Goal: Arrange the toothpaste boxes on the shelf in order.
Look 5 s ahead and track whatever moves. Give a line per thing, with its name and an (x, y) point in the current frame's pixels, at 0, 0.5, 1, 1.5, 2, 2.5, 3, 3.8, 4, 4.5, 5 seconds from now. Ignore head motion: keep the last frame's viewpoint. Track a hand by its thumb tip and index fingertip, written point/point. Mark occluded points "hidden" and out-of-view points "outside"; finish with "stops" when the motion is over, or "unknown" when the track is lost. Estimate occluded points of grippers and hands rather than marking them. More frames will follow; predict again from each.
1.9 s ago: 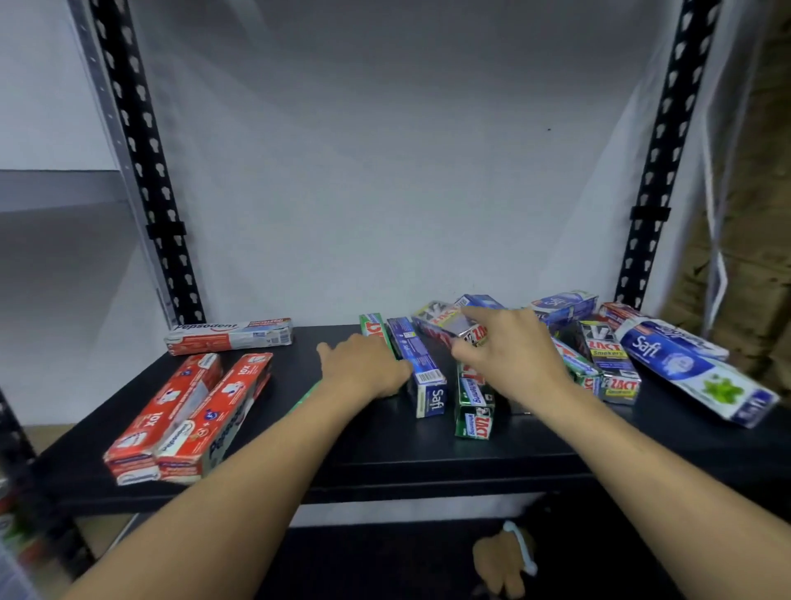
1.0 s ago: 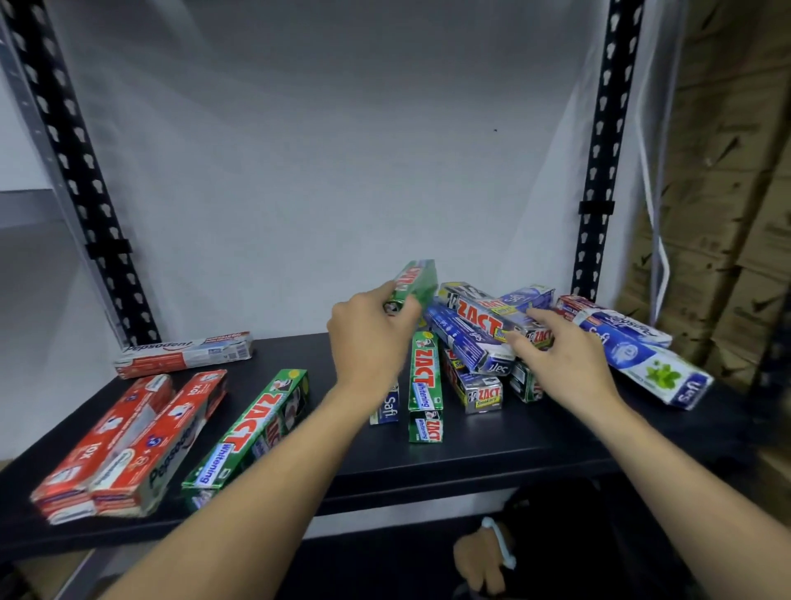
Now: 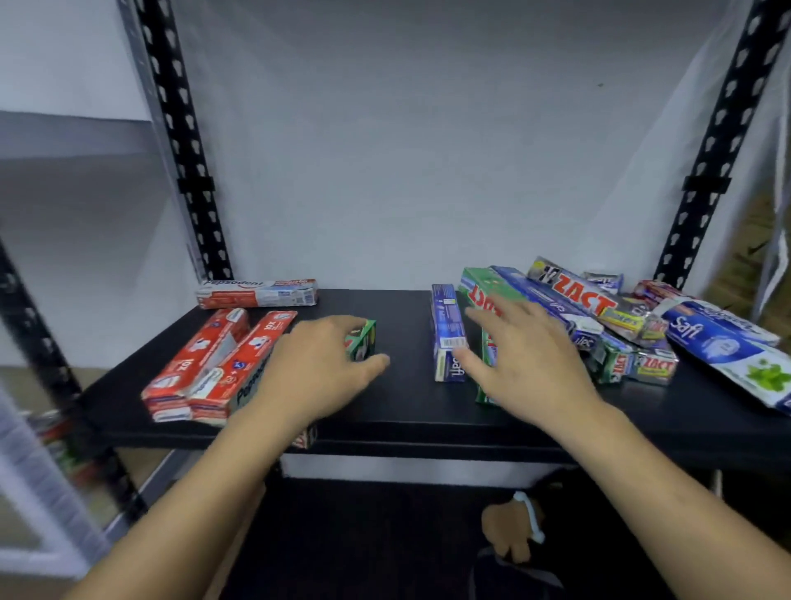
red and white Pepsodent toothpaste box: (196, 361) (196, 361) (196, 361) (196, 361) (204, 350) (193, 352) (200, 353) (236, 345) (226, 339) (240, 329) (248, 325)
red and white Pepsodent toothpaste box: (243, 365) (243, 365) (243, 365) (243, 365) (243, 365) (214, 359) (253, 349) (326, 313) stops
green Zact toothpaste box: (336, 371) (327, 368) (368, 351) (369, 355) (419, 327) (433, 333) stops
left hand: (390, 353)/(367, 315) (349, 383)/(359, 339) (392, 353)/(387, 320) (291, 329)/(275, 310) (211, 354)/(192, 334) (171, 356)/(152, 335) (183, 384)/(163, 344) (200, 349)/(199, 332) (191, 317)/(202, 337) (186, 317)/(192, 309) (190, 319)/(185, 301)
right hand: (458, 348)/(469, 310) (465, 340)/(469, 320) (467, 358)/(468, 332) (362, 392)/(351, 355) (401, 369)/(401, 335) (178, 407)/(193, 360) (217, 386)/(236, 351) (292, 356)/(273, 324) (251, 346)/(249, 303) (267, 315)/(272, 294) (292, 296)/(291, 304)

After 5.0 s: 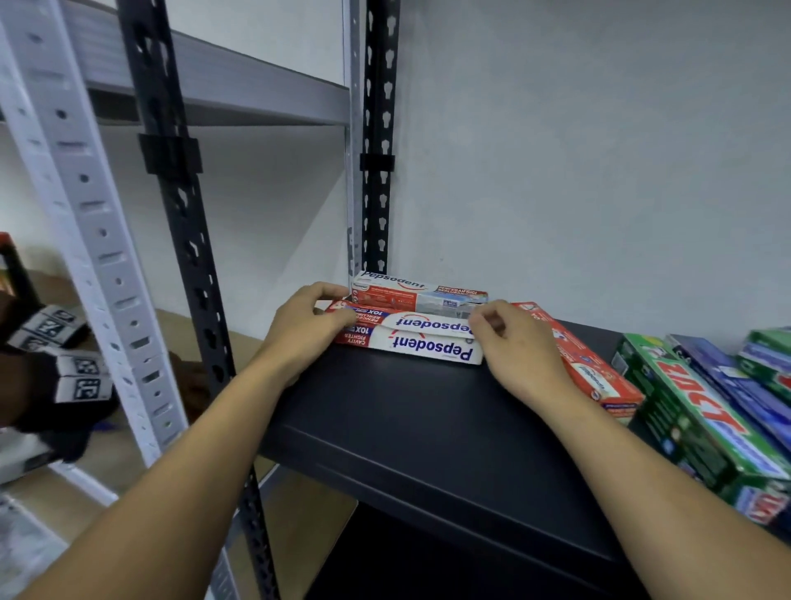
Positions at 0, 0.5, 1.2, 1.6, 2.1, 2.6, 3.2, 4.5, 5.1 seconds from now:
red and white Pepsodent toothpaste box: (407, 334) (378, 361) (396, 365) (398, 335) (414, 316) (418, 316) (418, 317) (414, 312) (414, 309)
left hand: (352, 315)/(350, 292) (365, 338)/(373, 321) (354, 393)/(384, 347) (360, 336)/(342, 297) (385, 321)/(353, 289) (399, 300)/(358, 271) (392, 273)/(362, 270) (364, 313)/(358, 293) (361, 307)/(355, 288)
right hand: (477, 312)/(470, 321) (415, 367)/(403, 362) (431, 377)/(444, 315) (458, 345)/(463, 321) (469, 330)/(476, 315) (451, 333)/(458, 308) (449, 331)/(474, 291) (476, 328)/(469, 316) (476, 323)/(472, 311)

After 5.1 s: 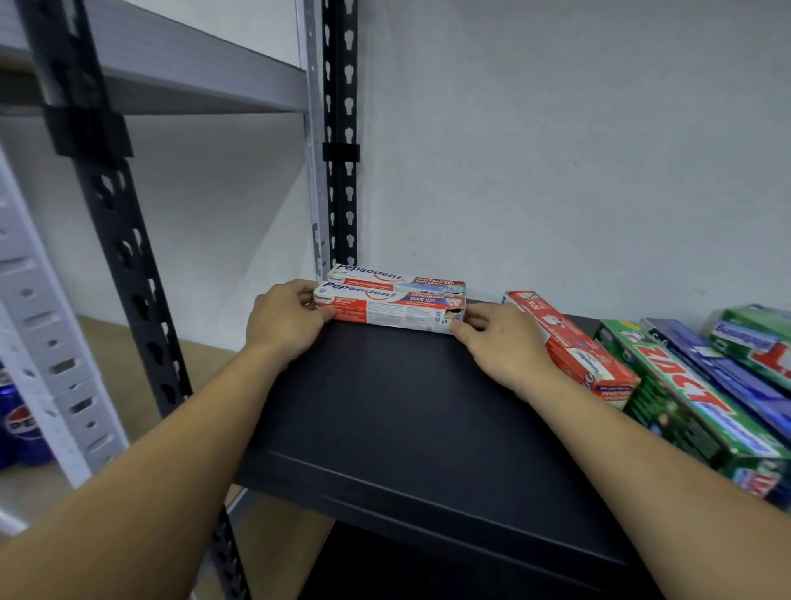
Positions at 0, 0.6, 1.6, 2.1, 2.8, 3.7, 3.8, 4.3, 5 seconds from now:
red and white Pepsodent toothpaste box: (573, 346) (573, 346) (573, 346) (578, 344) (591, 390) (566, 452) (555, 467) (487, 435) (451, 413)
left hand: (332, 307)/(325, 288) (330, 299)/(326, 287) (328, 299)/(301, 278) (441, 389)/(430, 358) (480, 425)/(469, 372) (482, 471)/(499, 419) (445, 472)/(466, 433) (399, 419)/(388, 391) (364, 403)/(351, 344)
right hand: (454, 318)/(450, 305) (455, 316)/(448, 306) (461, 350)/(461, 327) (564, 403)/(585, 364) (573, 443)/(565, 404) (610, 432)/(591, 361) (608, 431)/(598, 362) (575, 440)/(567, 366) (556, 415)/(548, 393)

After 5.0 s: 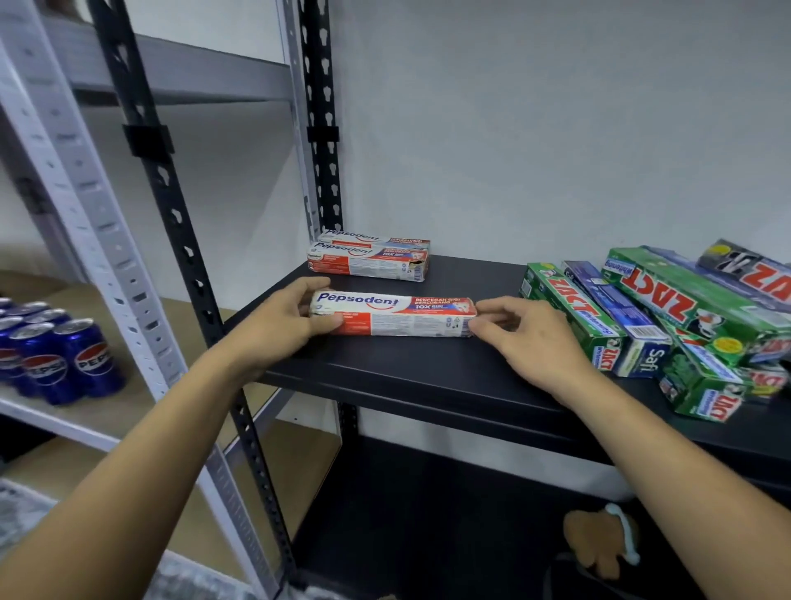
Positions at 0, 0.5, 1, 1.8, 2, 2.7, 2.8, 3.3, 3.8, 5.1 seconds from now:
red and white Pepsodent toothpaste box: (393, 314) (363, 289) (365, 282) (367, 279) (368, 279) (369, 280) (368, 280) (359, 279) stops
left hand: (342, 319)/(333, 283) (309, 275)/(305, 257) (301, 267)/(299, 251) (304, 268)/(297, 257) (303, 268)/(298, 258) (303, 269)/(297, 258) (302, 269)/(296, 258) (306, 273)/(287, 256) (426, 311)/(421, 267) (666, 324)/(640, 305)
right hand: (473, 322)/(471, 309) (405, 302)/(425, 299) (405, 291)/(419, 286) (409, 290)/(416, 281) (410, 290)/(417, 280) (410, 290)/(414, 279) (410, 290)/(413, 279) (422, 305)/(427, 299) (518, 375)/(516, 359) outside

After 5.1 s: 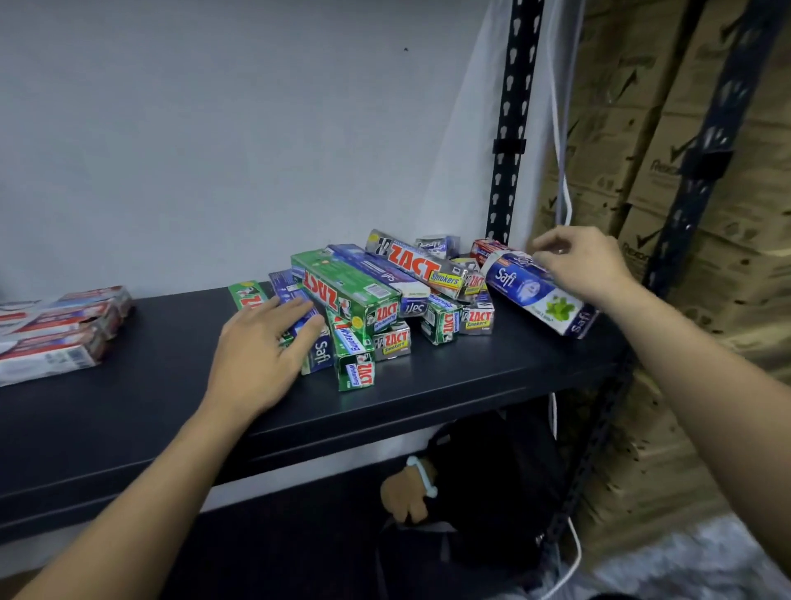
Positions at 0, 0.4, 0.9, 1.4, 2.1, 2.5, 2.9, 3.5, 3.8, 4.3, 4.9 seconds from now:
red and white Pepsodent toothpaste box: (507, 254) (513, 256) (523, 261) (520, 258) (541, 231) (531, 243) (469, 199) (160, 336) (38, 418) (54, 426) (165, 412)
left hand: (317, 319)/(312, 304) (316, 323)/(312, 308) (319, 321)/(315, 308) (323, 316)/(323, 304) (321, 320)/(316, 308) (318, 320)/(315, 310) (312, 313)/(307, 292) (28, 367)/(23, 313) outside outside (118, 436)/(120, 398)
right hand: (539, 253)/(534, 246) (544, 271)/(543, 267) (546, 281)/(550, 268) (536, 273)/(547, 257) (572, 226)/(576, 213) (571, 236)/(574, 222) (535, 192)/(534, 176) (230, 312)/(222, 288) (116, 392)/(102, 367) (117, 392)/(127, 364) (140, 444)/(137, 405)

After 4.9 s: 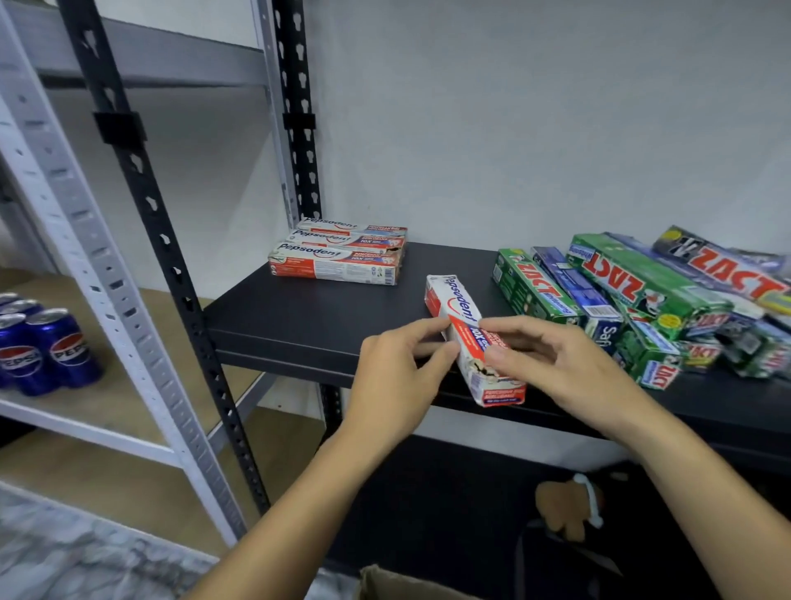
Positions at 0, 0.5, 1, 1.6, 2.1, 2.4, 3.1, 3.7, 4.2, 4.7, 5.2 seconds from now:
red and white Pepsodent toothpaste box: (472, 339) (451, 344) (364, 309) (328, 286) (327, 285) (327, 282) stops
left hand: (452, 345)/(451, 315) (429, 337)/(384, 279) (334, 297)/(303, 265) (283, 255)/(269, 257) (282, 256)/(267, 255) (272, 264)/(264, 252) (270, 268)/(256, 255) stops
right hand: (487, 359)/(475, 327) (496, 395)/(477, 325) (402, 335)/(401, 296) (363, 309)/(377, 268) (373, 302)/(389, 270) (379, 296)/(394, 292) (381, 293)/(386, 289) stops

